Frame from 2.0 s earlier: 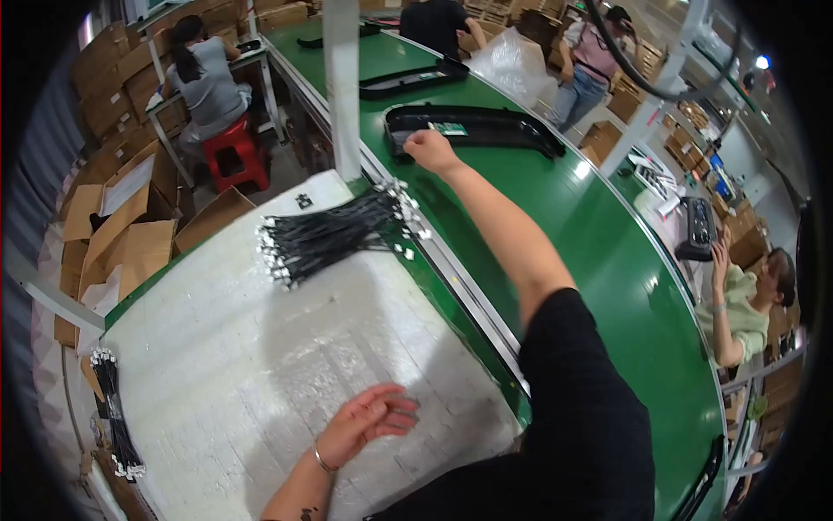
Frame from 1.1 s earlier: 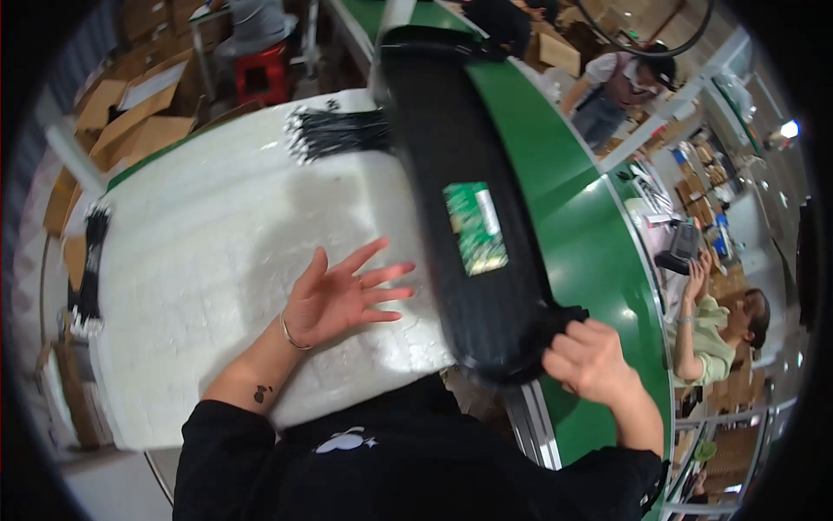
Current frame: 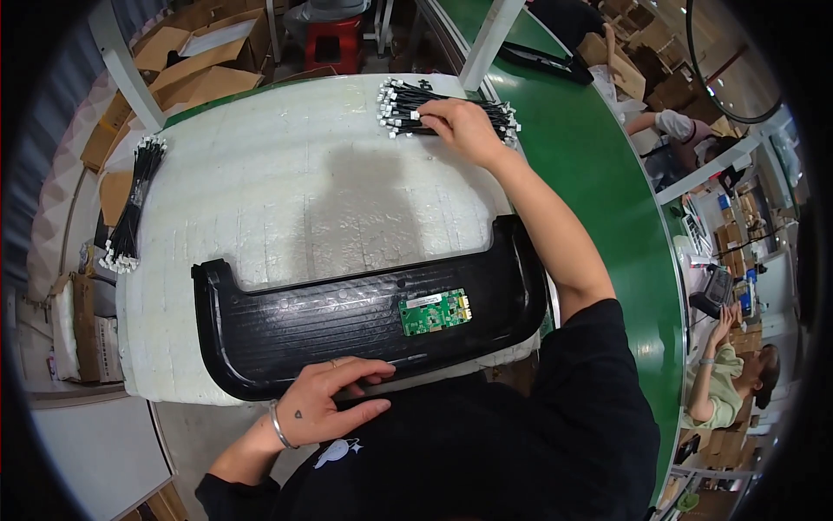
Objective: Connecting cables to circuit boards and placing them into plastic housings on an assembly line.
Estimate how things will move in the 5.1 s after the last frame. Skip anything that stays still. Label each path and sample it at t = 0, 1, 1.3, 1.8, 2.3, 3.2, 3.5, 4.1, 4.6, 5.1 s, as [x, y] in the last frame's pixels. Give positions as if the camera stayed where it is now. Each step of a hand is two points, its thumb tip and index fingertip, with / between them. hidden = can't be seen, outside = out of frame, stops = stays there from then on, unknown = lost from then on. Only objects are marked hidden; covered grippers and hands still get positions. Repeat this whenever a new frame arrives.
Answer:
black plastic housing with circuit board: [371, 322] [374, 335] [374, 335] [372, 334] [375, 333] [379, 330] [409, 329] [634, 198] [645, 220] [645, 220]
black cable with white connectors: [449, 120] [524, 301] [523, 297] [524, 301] [526, 300] [540, 300] [561, 304] [667, 310] [670, 304] [670, 304]
left hand: [385, 406]/[390, 368] [391, 333]/[404, 294] unknown
right hand: [426, 117]/[423, 112] [463, 319]/[464, 311] [463, 317]/[467, 311] [464, 323]/[469, 317] [470, 323]/[471, 316] [466, 330]/[465, 316] [495, 368]/[492, 362] [633, 259]/[645, 256] [552, 206]/[564, 188] [603, 217]/[625, 204]

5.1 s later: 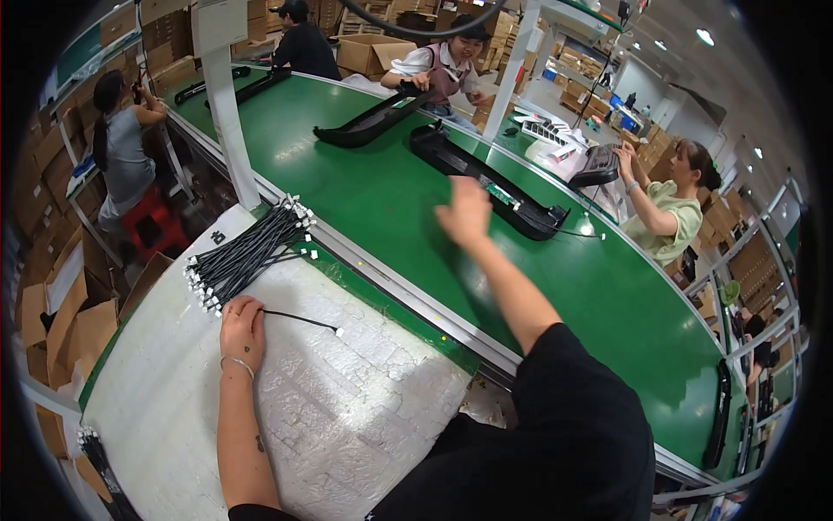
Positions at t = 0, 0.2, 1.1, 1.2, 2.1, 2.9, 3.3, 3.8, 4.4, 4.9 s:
black plastic housing with circuit board: [484, 182] [485, 181] [355, 135] [330, 120] stops
black cable with white connectors: [568, 232] [570, 233] [440, 134] [405, 124] hidden [402, 121] stops
black cable with white connectors: [286, 315] [286, 309] [293, 303] [291, 308] [274, 278] [267, 286] [285, 274] [278, 274] [277, 281] [278, 293]
left hand: [258, 313]/[259, 306] [258, 310]/[259, 301] [265, 309]/[264, 302] [260, 312]/[259, 305] [229, 306]/[227, 298] [198, 311]/[199, 308] [220, 310]/[219, 308] [223, 314]/[222, 309] [208, 310]/[212, 310] [204, 306]/[207, 300]
right hand: [446, 208]/[456, 179] [522, 234]/[532, 225] [394, 149]/[392, 127] [359, 127]/[364, 103] [297, 277]/[302, 276] [254, 287]/[261, 287] [261, 272]/[275, 273] [258, 275]/[274, 276] [235, 304]/[247, 289] [230, 311]/[238, 302]

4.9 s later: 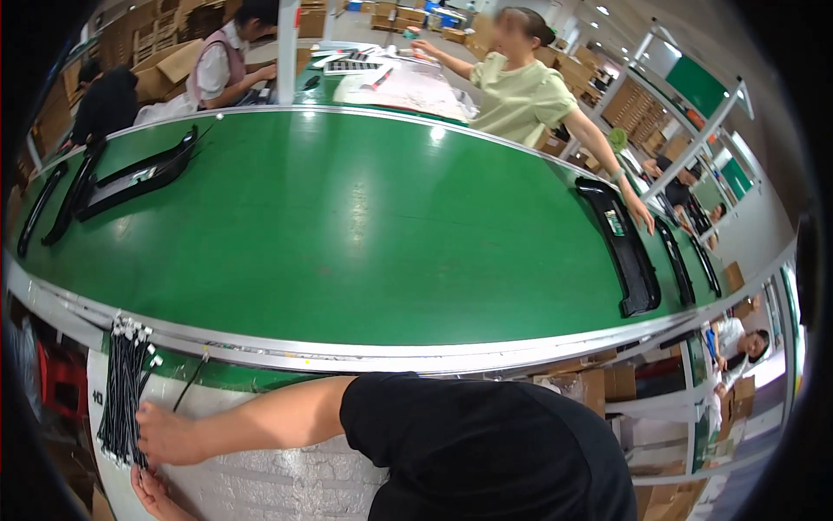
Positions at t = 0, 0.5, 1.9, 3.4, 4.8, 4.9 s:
black plastic housing with circuit board: [186, 90] [186, 90] [186, 90] [186, 90] [332, 193] [339, 188]
black cable with white connectors: [173, 410] [171, 409] [169, 409] [189, 393] [306, 143] [305, 146]
left hand: [139, 472]/[137, 462] [142, 477]/[141, 469] [149, 470]/[149, 464] [160, 458]/[155, 452] [155, 451]/[154, 448] [153, 449]/[153, 446]
right hand: [156, 461]/[154, 447] [156, 458]/[153, 452] [161, 462]/[161, 456] [168, 440]/[163, 431] [289, 161]/[303, 154] [292, 160]/[307, 152]

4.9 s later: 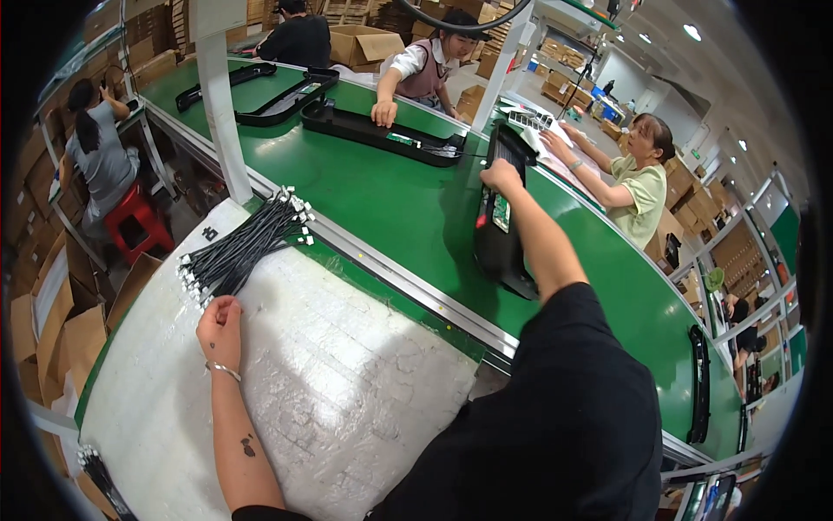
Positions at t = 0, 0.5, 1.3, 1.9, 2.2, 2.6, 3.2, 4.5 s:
black plastic housing with circuit board: [502, 212] [324, 370] [296, 424] [303, 418] [302, 415] [300, 411] [299, 392] [297, 391]
black cable with white connectors: [484, 171] [461, 200] [370, 315] [413, 281] [407, 287] [402, 295] [403, 289] hidden
left hand: [233, 305]/[234, 303] [352, 429]/[348, 416] [306, 380]/[312, 374] [314, 369]/[297, 347] [328, 406]/[301, 361] [318, 412]/[296, 368] stops
right hand: [477, 175]/[488, 175] [388, 404]/[379, 396] [328, 365]/[319, 355] [368, 331]/[367, 328] [361, 344]/[358, 339] [359, 352]/[362, 345] [372, 210]/[360, 188] [431, 390]/[383, 370]

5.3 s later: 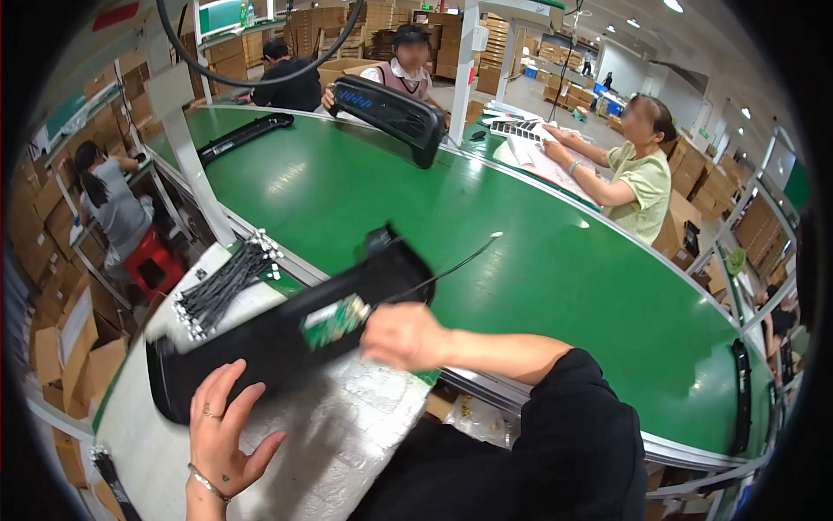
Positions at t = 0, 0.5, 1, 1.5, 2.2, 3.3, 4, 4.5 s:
black plastic housing with circuit board: [293, 341] [436, 197] [422, 195] [404, 185] [531, 149] stops
black cable with white connectors: [436, 277] [537, 233] [522, 230] [509, 216] [507, 218] hidden hidden hidden
left hand: [278, 437]/[258, 393] [316, 400]/[301, 367] [313, 391]/[301, 363] [312, 391]/[300, 364] [220, 364]/[214, 351] [182, 367]/[190, 353] [186, 366]/[194, 355] [204, 367]/[204, 363]
right hand: [371, 354]/[376, 341] [465, 226]/[474, 220] [454, 222]/[464, 218] [422, 202]/[425, 188] [224, 329]/[219, 325] [208, 339]/[212, 338] [223, 343]/[222, 344] [230, 345]/[228, 345]

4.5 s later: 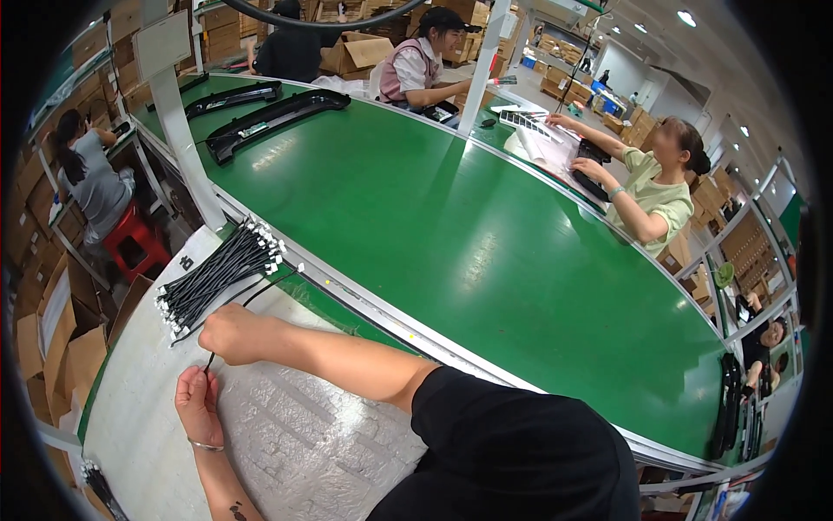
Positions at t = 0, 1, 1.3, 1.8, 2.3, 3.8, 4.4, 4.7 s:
black cable with white connectors: [242, 306] [235, 328] [236, 324] [245, 320] [244, 324] [225, 321] [234, 326] [242, 327]
right hand: [226, 347]/[224, 347] [215, 376]/[213, 369] [214, 375]/[211, 368] [216, 373]/[216, 366] [219, 377]/[218, 369] [212, 381]/[209, 371] [210, 381]/[208, 371] [219, 379]/[219, 372]

